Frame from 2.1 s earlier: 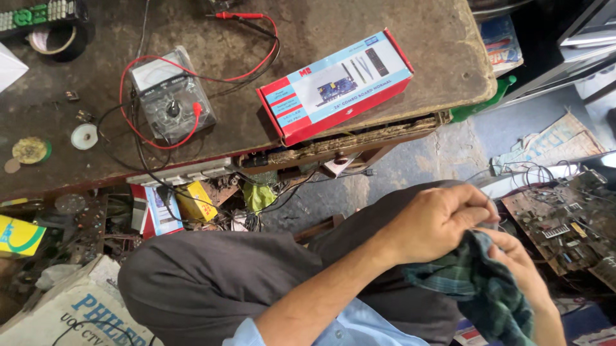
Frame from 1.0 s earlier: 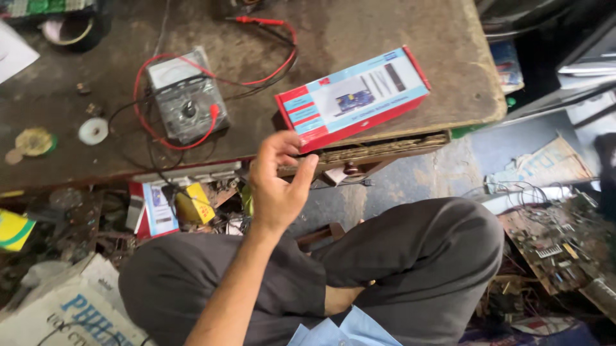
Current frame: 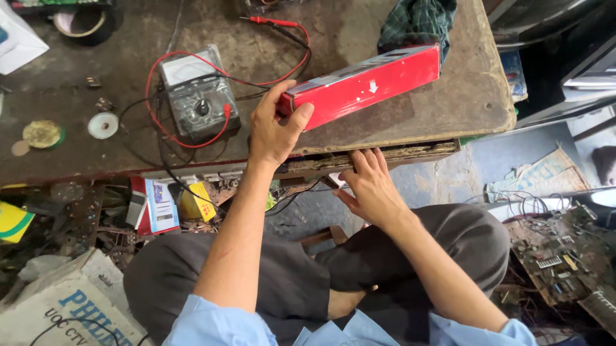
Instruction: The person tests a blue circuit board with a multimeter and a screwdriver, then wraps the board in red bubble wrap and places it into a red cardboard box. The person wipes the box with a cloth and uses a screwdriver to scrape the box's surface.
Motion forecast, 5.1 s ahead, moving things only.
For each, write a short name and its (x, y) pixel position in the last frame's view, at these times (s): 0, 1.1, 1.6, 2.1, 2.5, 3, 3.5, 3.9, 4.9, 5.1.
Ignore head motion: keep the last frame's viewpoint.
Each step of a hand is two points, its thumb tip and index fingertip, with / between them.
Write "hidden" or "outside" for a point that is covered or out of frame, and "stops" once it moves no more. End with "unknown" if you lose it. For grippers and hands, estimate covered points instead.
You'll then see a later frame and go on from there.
wooden tool drawer: (364, 160) (370, 185) stops
yellow screwdriver: hidden (323, 184) (399, 132) (386, 133) (371, 146) (385, 135) (379, 139) (378, 140) (404, 112) (415, 115)
left hand: (310, 108)/(293, 82) (301, 106)/(291, 88) (306, 110)/(300, 86) (297, 105)/(295, 86) stops
right hand: (336, 195)/(343, 179) (332, 200)/(340, 192) (401, 140)/(408, 134) (374, 146)/(385, 149) (375, 149)/(385, 149) (381, 146)/(387, 142) (379, 147)/(384, 143) (378, 148)/(380, 147) (405, 123)/(410, 126) (408, 125)/(412, 128)

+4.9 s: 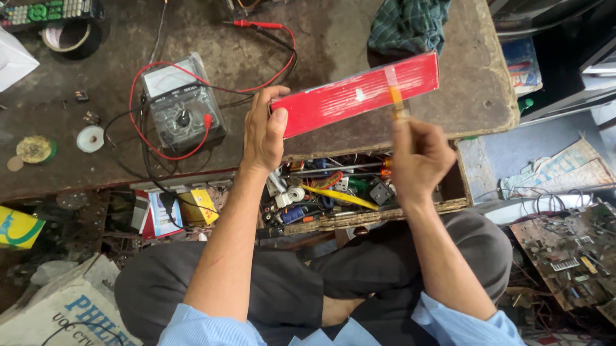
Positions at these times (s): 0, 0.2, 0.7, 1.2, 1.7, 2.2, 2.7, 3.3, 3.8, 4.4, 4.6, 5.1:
yellow screwdriver: (399, 111) (411, 114) (405, 115) (392, 117) (388, 131) (380, 124) (368, 128) (367, 142) (374, 140) (384, 126) (391, 124) (363, 136)
right hand: (401, 123)/(406, 127) (405, 125)/(409, 128) (402, 126)/(406, 128) (375, 134)/(382, 134) (380, 143)/(385, 143) (370, 136)/(378, 135) (370, 134)/(374, 135) (382, 140)/(385, 146) (384, 142)/(389, 147) (384, 137)/(387, 140) (383, 135)/(388, 139) (377, 136)/(381, 138)

